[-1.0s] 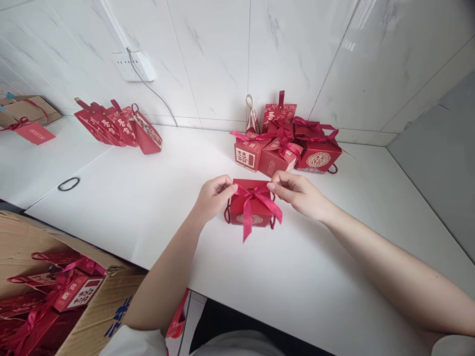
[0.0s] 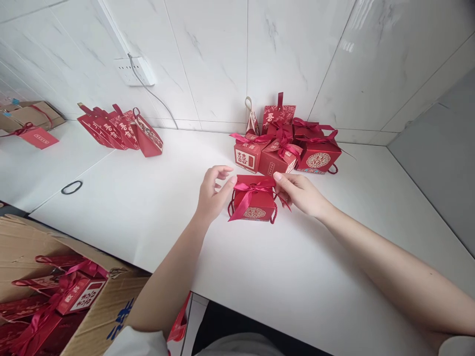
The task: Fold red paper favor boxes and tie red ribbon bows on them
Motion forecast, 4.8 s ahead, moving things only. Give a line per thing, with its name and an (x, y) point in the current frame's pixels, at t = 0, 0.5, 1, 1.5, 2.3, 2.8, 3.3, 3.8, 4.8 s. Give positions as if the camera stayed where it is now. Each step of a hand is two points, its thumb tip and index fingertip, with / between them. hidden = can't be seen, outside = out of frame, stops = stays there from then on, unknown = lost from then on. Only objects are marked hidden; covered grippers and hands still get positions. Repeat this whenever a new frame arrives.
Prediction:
left hand: (237, 179)/(237, 177) (250, 193)/(254, 192) (237, 178)/(231, 192) (242, 184)/(231, 196) (242, 183)/(230, 195) (222, 171)/(223, 189) (247, 188)/(250, 184) (247, 188)/(252, 187) (253, 215)/(239, 163)
right hand: (272, 178)/(283, 197) (272, 204)/(291, 209) (274, 170)/(279, 204) (264, 184)/(280, 200) (272, 182)/(277, 201) (279, 171)/(285, 194) (265, 196)/(266, 192) (264, 204)/(255, 207) (260, 209)/(245, 188)

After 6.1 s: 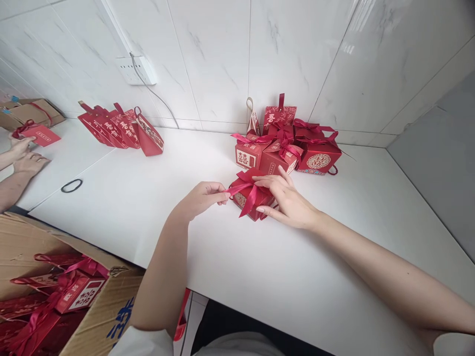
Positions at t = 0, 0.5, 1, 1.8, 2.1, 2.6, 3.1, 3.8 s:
red favor box with round gold emblem and ribbon bow: (251, 195) (252, 196) (251, 196) (253, 194) (251, 192) (245, 191) (258, 209) (41, 274)
left hand: (232, 194)/(228, 203) (240, 189)/(239, 199) (248, 201)/(248, 209) (227, 203)/(224, 209) (219, 174)/(222, 175) (228, 177)/(227, 164) (267, 202)/(248, 167) (85, 276)/(63, 204)
right hand: (258, 210)/(253, 186) (259, 208)/(251, 193) (258, 209)/(253, 175) (256, 208)/(269, 160) (257, 209)/(268, 161) (258, 210)/(268, 169) (285, 186)/(277, 168) (277, 187)/(277, 177)

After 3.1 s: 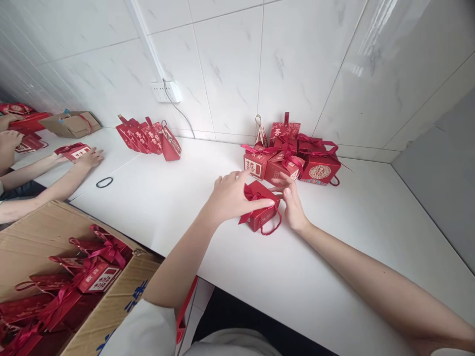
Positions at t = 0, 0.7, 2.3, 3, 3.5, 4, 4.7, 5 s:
red favor box with round gold emblem and ribbon bow: (260, 207) (109, 230) hidden hidden hidden hidden hidden hidden
red favor box with double-happiness label and ribbon bow: (282, 169) (282, 169) (282, 169) (282, 169) (281, 171) (278, 171) (265, 189) (263, 197)
left hand: (267, 201)/(253, 171) (136, 234)/(122, 186) unknown
right hand: (285, 190)/(279, 174) (279, 191)/(280, 182) (268, 201)/(269, 192) (266, 199)/(267, 191) (277, 184)/(284, 168) (285, 170)/(291, 158) (285, 167)/(290, 159) (273, 182)/(269, 179)

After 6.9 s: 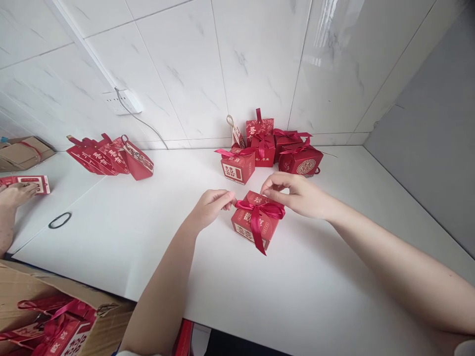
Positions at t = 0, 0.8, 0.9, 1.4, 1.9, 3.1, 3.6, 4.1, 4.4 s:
left hand: (235, 195)/(234, 209) (246, 202)/(248, 199) (248, 202)/(247, 200) (246, 202)/(245, 199) (244, 193)/(241, 193) (242, 203)/(244, 188) (243, 207)/(252, 201) (244, 205)/(246, 207) (241, 202)/(232, 211)
right hand: (267, 192)/(265, 199) (255, 203)/(254, 204) (255, 205)/(254, 205) (262, 191)/(257, 198) (254, 202)/(254, 204) (255, 201)/(253, 207) stops

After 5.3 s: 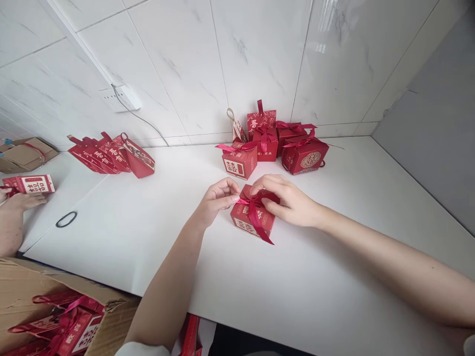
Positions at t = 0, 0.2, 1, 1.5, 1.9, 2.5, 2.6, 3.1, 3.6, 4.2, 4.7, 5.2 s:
left hand: (241, 197)/(237, 196) (241, 199)/(240, 196) (244, 200)/(241, 197) (243, 201)/(242, 197) (243, 199)/(235, 204) (257, 202)/(259, 200) (253, 202)/(254, 201) (246, 202)/(247, 202) (247, 203)/(248, 203) (247, 201)/(249, 202) (237, 193)/(232, 199) (235, 193)/(229, 201)
right hand: (267, 201)/(252, 200) (264, 213)/(246, 215) (262, 177)/(275, 192) (279, 171)/(281, 172) (274, 210)/(284, 212) (267, 186)/(270, 180) (267, 177)/(270, 178) (265, 195)/(266, 188) (271, 188)/(267, 188) (267, 187)/(264, 184) (268, 195)/(268, 192) (270, 193)/(268, 191)

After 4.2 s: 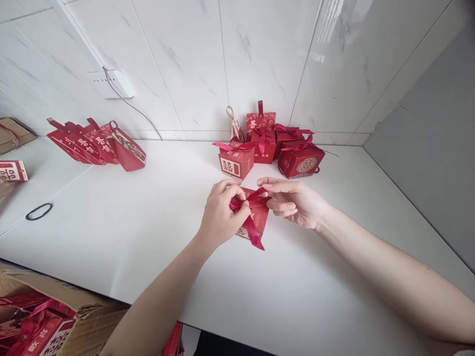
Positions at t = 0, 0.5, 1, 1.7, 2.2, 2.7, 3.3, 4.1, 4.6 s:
left hand: (243, 203)/(245, 205) (233, 194)/(227, 200) (231, 194)/(224, 202) (251, 203)/(248, 206) (237, 194)/(239, 195) (234, 211)/(240, 206) (235, 204)/(227, 211) (233, 200)/(225, 207) (229, 192)/(230, 196)
right hand: (264, 190)/(262, 186) (266, 198)/(265, 195) (267, 196)/(264, 193) (260, 194)/(265, 198) (266, 186)/(265, 185) (260, 214)/(247, 212) (247, 211)/(251, 211) (247, 207)/(246, 209) (254, 198)/(248, 193)

